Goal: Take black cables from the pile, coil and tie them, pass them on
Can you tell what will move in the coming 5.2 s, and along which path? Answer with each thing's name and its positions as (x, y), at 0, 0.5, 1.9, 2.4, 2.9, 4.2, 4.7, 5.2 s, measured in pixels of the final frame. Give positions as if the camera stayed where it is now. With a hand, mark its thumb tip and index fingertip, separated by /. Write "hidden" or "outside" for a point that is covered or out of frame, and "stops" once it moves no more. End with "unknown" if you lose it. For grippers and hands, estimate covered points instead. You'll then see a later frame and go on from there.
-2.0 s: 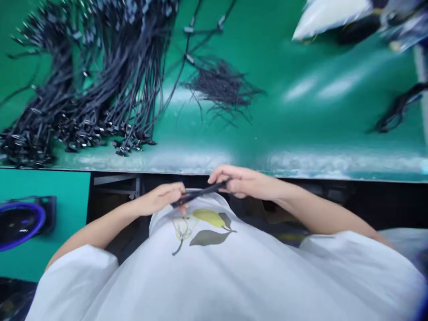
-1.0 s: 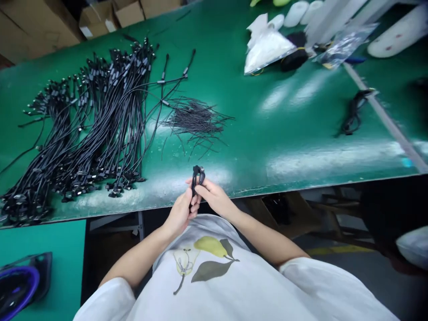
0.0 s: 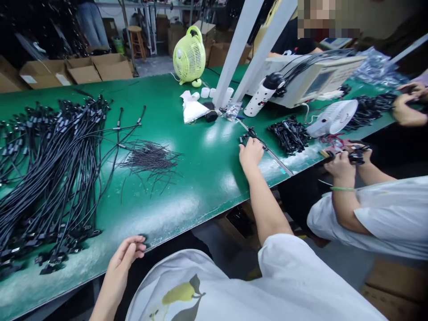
black cable: (245, 140) (168, 194) (225, 145) (232, 148) stops
black cable: (256, 137) (248, 143) stops
black cable: hidden hidden hidden hidden hidden (4, 197) outside hidden
left hand: (136, 242)/(141, 239) (149, 230)/(141, 208) (125, 224)/(134, 211) unknown
right hand: (239, 148)/(247, 140) (184, 193)/(174, 186) (222, 146)/(224, 152) (196, 163)/(195, 159) (194, 168)/(193, 169) (194, 165)/(192, 163) (194, 165)/(192, 164) (151, 163)/(150, 162)

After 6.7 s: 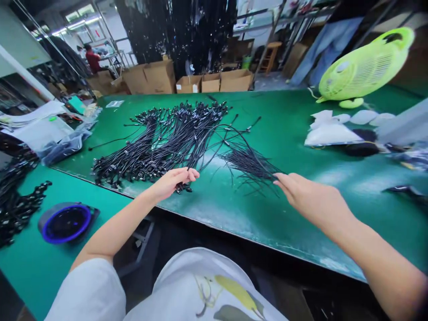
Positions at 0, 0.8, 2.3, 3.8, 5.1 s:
black cable: (227, 129) (213, 175) (223, 217) (213, 200) (199, 226)
left hand: (191, 172)/(193, 182) (161, 176)/(170, 170) (222, 218)/(223, 232) (219, 201)/(217, 209) (211, 216)/(208, 219)
right hand: (274, 187)/(274, 182) (263, 186)/(256, 185) (229, 184)/(214, 192) (264, 161)/(256, 160) (216, 217)/(208, 217)

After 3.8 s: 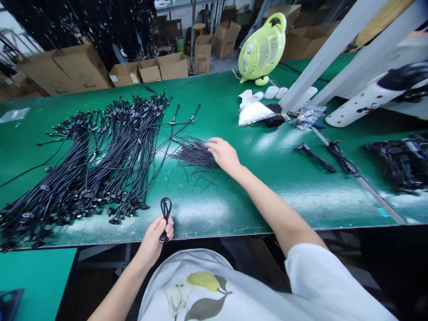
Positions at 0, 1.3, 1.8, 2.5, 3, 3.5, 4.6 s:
black cable: (165, 218) (160, 254) (158, 214) (158, 282) (171, 230) (174, 234) (198, 221)
left hand: (171, 220)/(173, 226) (170, 234)/(167, 241) (163, 230)/(171, 218) (139, 255)/(172, 265) (174, 254)/(164, 223) (156, 243)/(162, 220) (188, 230)/(188, 209)
right hand: (206, 156)/(199, 156) (171, 240)/(166, 238) unknown

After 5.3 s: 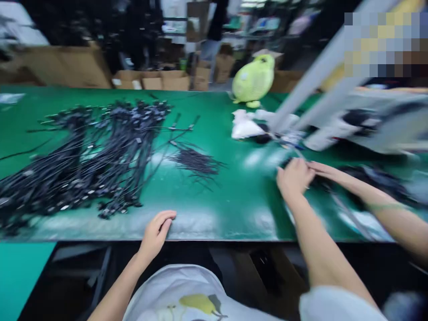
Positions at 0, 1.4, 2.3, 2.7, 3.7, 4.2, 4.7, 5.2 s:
black cable: hidden (60, 143) (108, 180) (126, 167) (144, 185) (151, 219) (150, 213) (157, 232)
left hand: (168, 220)/(173, 217) (41, 146)/(48, 148) (85, 182)/(91, 179) outside (74, 208)/(93, 208) (151, 231)/(158, 230) (139, 217)/(145, 232) (164, 242)/(166, 239)
right hand: (275, 166)/(287, 161) (193, 171)/(170, 175) (139, 193)/(139, 183) (203, 161)/(202, 154) (193, 185)/(190, 183) (162, 236)/(166, 240) (159, 199)/(160, 208) (145, 224)/(143, 229)

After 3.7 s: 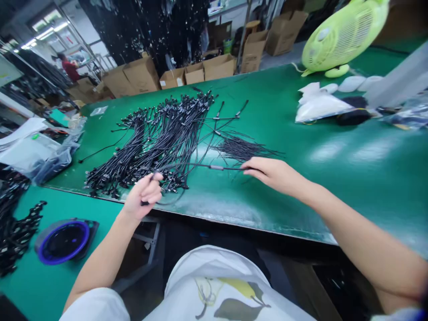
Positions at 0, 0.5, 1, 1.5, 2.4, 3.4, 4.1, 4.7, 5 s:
black cable: (197, 166) (204, 195) (202, 190) (207, 209) (219, 213) (221, 209) (212, 192) (201, 189) (205, 190)
thin black twist tie: hidden hidden hidden hidden hidden hidden (266, 146) (211, 194) (200, 194)
left hand: (153, 176)/(163, 178) (204, 203)/(210, 205) (194, 192)/(197, 206) (213, 218)/(214, 218) (220, 216)/(226, 227) (220, 207)/(218, 218) (213, 192)/(216, 198) (204, 191)/(210, 188) (206, 194)/(210, 189)
right hand: (244, 170)/(240, 169) (214, 209)/(217, 215) (210, 179)/(210, 188) (198, 198)/(195, 203) (219, 197)/(216, 203) (229, 192)/(227, 195) (272, 146)/(271, 147) (216, 196)/(214, 198) (210, 199)/(209, 202)

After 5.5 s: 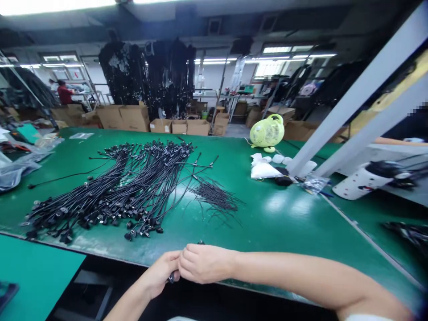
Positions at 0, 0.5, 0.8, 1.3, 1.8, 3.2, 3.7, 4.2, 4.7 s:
black cable: (182, 266) (190, 263) (184, 246) (184, 231) (189, 226) (212, 243) (241, 242) (319, 227) hidden
left hand: (190, 259)/(185, 268) (197, 264)/(198, 265) (192, 248)/(192, 243) (183, 231)/(183, 226) (187, 246)/(191, 248) (217, 259)/(216, 255) (215, 254)/(214, 252) (175, 232)/(179, 228) (150, 179)/(153, 182)
right hand: (183, 272)/(186, 266) (187, 268)/(193, 264) (182, 246)/(189, 247) (185, 238)/(187, 237) (191, 233)/(192, 237) (207, 228)/(197, 228) (235, 224)/(232, 234) (320, 229)/(314, 226) unknown

